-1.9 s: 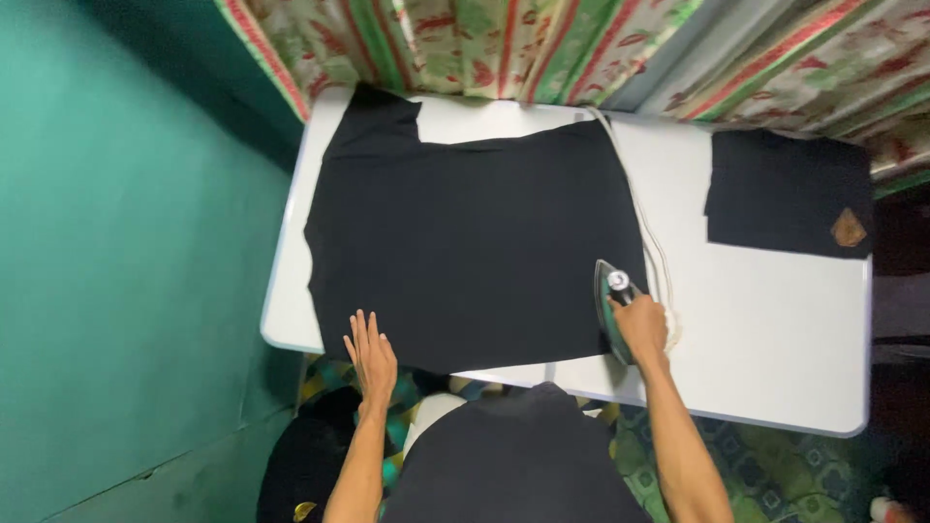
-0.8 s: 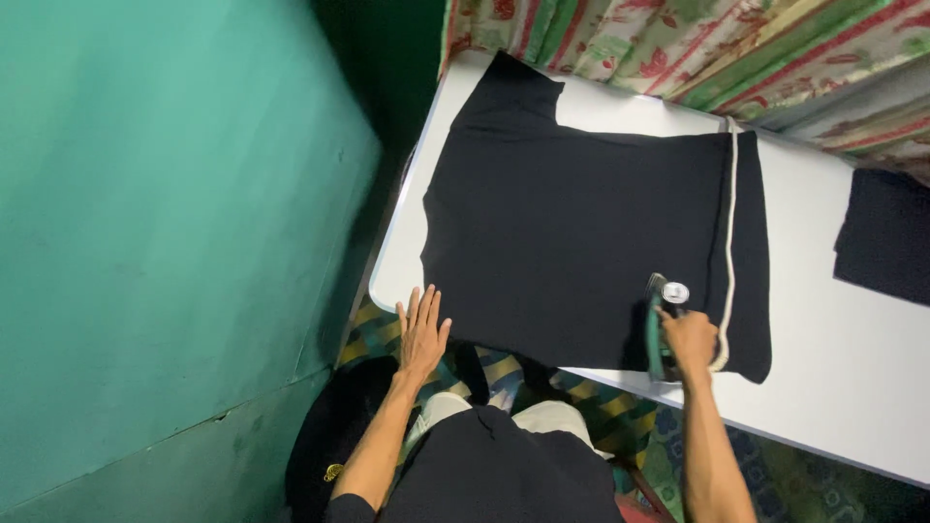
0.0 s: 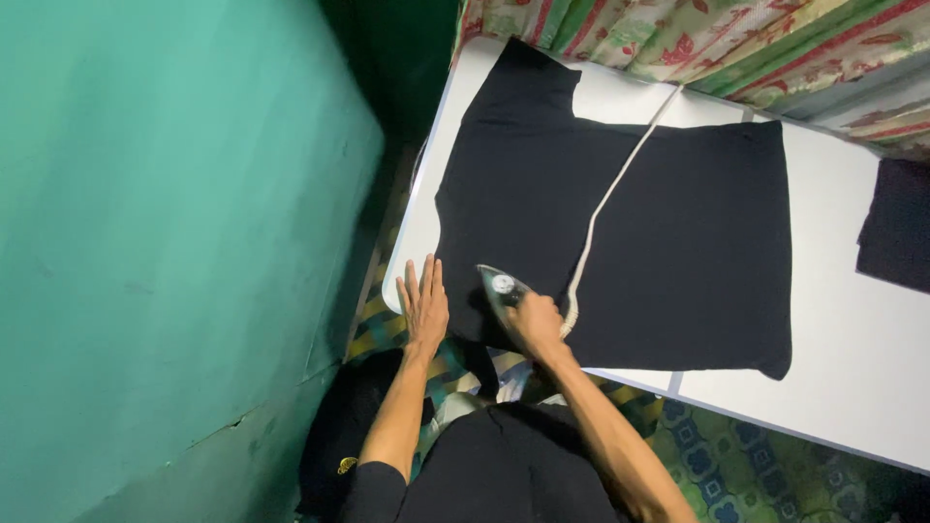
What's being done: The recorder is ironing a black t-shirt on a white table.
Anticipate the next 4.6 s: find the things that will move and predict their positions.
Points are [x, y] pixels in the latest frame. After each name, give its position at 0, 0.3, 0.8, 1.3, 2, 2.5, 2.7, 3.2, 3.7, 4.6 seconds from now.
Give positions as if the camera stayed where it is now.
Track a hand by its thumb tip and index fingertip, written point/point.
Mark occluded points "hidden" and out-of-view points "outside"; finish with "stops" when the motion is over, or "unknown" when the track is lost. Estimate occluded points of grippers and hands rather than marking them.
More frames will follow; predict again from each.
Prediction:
green and black corded iron: [510, 302] [619, 317] [492, 322] [614, 318] [493, 299] [626, 301] [547, 297] [519, 294] [626, 302] [606, 307]
left hand: [440, 289]/[439, 260] [442, 290]/[439, 261] [446, 325]/[443, 270] [453, 332]/[439, 272] [453, 318]/[433, 261] [453, 321]/[438, 267] [454, 320]/[439, 267] [455, 320]/[438, 266] [439, 293]/[441, 265] [442, 318]/[438, 265]
right hand: [507, 313]/[526, 316] [619, 316]/[633, 326] [496, 342]/[509, 329] [614, 314]/[630, 322] [491, 314]/[507, 310] [623, 298]/[640, 306] [541, 303]/[560, 308] [514, 306]/[532, 309] [622, 302]/[643, 310] [602, 310]/[618, 317]

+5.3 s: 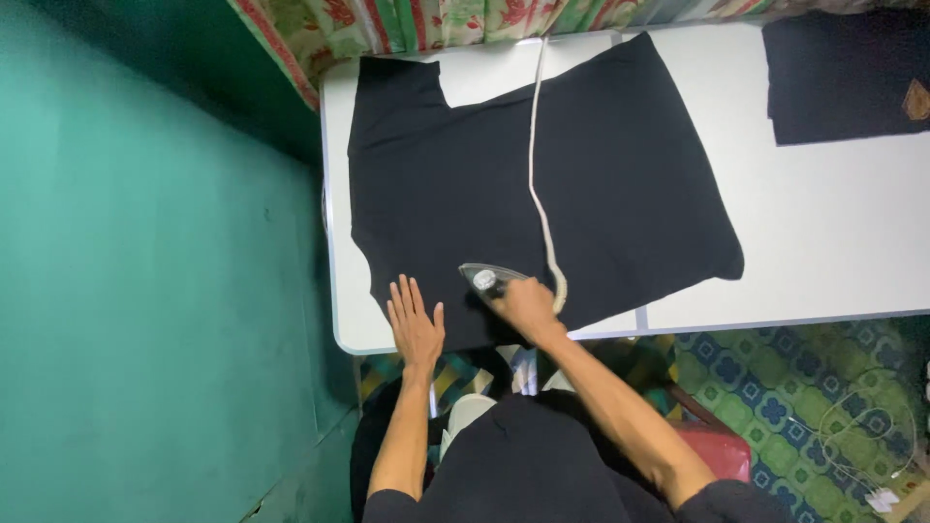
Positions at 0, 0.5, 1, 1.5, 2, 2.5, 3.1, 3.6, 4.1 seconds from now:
green and black corded iron: [497, 289] [635, 248] [630, 245] [728, 217] [695, 219] [684, 228] [746, 209] [463, 288] [508, 264]
left hand: [441, 303]/[413, 279] [447, 299]/[418, 272] [539, 288]/[523, 259] [476, 287]/[443, 272] [560, 280]/[546, 253] [569, 273]/[548, 247] [485, 296]/[473, 274] [388, 297]/[379, 273] [395, 295]/[384, 268]
right hand: [494, 303]/[511, 302] [632, 250]/[650, 252] [630, 254]/[639, 253] [718, 211]/[735, 221] [690, 213]/[703, 220] [677, 230]/[693, 233] [739, 198]/[761, 207] [463, 297]/[482, 288] [505, 271]/[526, 273]

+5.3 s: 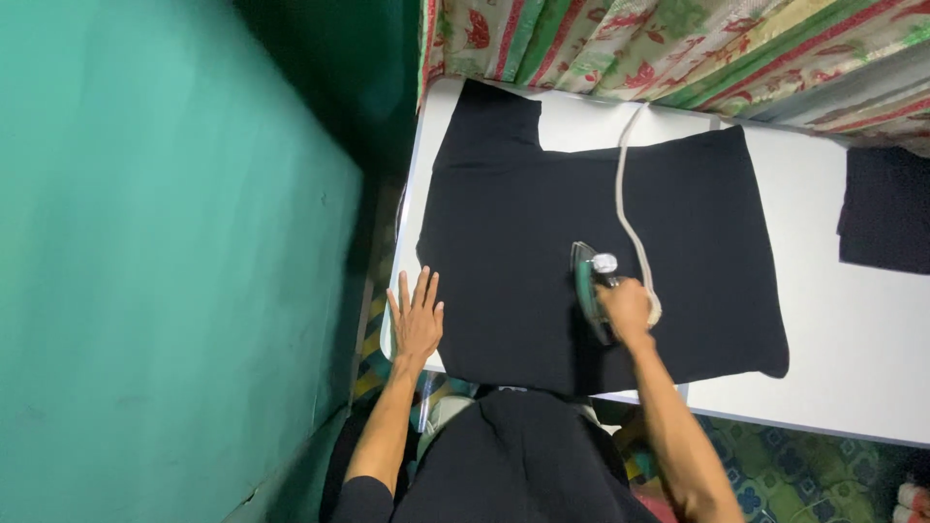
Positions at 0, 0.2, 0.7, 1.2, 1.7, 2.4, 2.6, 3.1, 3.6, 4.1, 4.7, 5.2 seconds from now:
green and black corded iron: [596, 289] [645, 283] [483, 299] [658, 265] [517, 316] [654, 312] [596, 312] [626, 324] [715, 314] [727, 326] [725, 306] [779, 276]
left hand: [441, 303]/[437, 274] [441, 303]/[437, 274] [446, 291]/[435, 262] [454, 293]/[439, 262] [444, 321]/[453, 289] [463, 322]/[448, 292] [471, 321]/[462, 290] [509, 324]/[495, 291] [540, 317]/[533, 289] [590, 350]/[580, 320] [630, 333]/[613, 300] [558, 347]/[539, 321]
right hand: [598, 290]/[618, 296] [640, 275]/[659, 287] [482, 311]/[496, 311] [654, 254]/[674, 266] [518, 330]/[529, 332] [649, 303]/[666, 311] [590, 326]/[608, 331] [621, 332]/[639, 340] [716, 319]/[721, 326] [728, 329]/[736, 333] [721, 310]/[733, 312] [779, 263]/[790, 273]

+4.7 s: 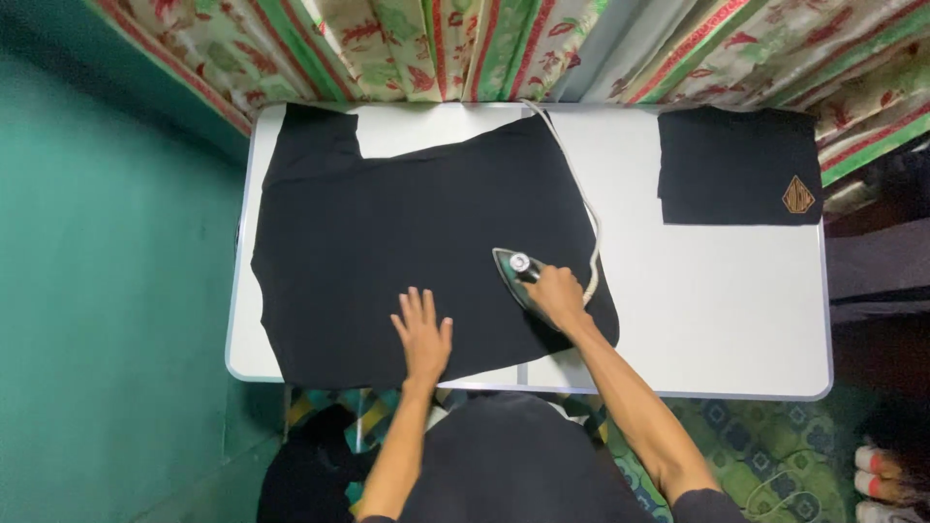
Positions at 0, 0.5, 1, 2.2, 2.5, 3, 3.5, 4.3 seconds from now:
green and black corded iron: [527, 282] [592, 246] [467, 303] [324, 284] [427, 242] [313, 248] [390, 218] [372, 206]
left hand: [450, 321]/[428, 292] [386, 345]/[363, 322] [428, 314]/[411, 285] [278, 289]/[252, 266] [279, 286]/[255, 263] [260, 263]/[243, 238] [266, 261]/[246, 237] [266, 221]/[250, 191]
right hand: [520, 286]/[539, 286] [586, 232]/[604, 241] [461, 316]/[484, 315] [317, 296]/[340, 293] [424, 241]/[445, 242] [313, 261]/[334, 256] [384, 220]/[406, 225] [367, 212]/[391, 214]

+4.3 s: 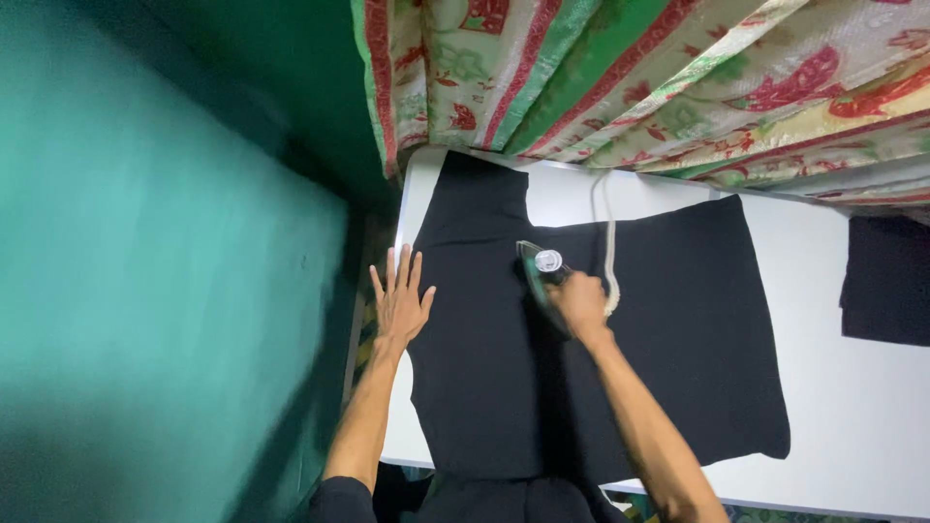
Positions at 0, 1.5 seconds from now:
left hand: [432, 286]/[420, 253] [452, 310]/[457, 277]

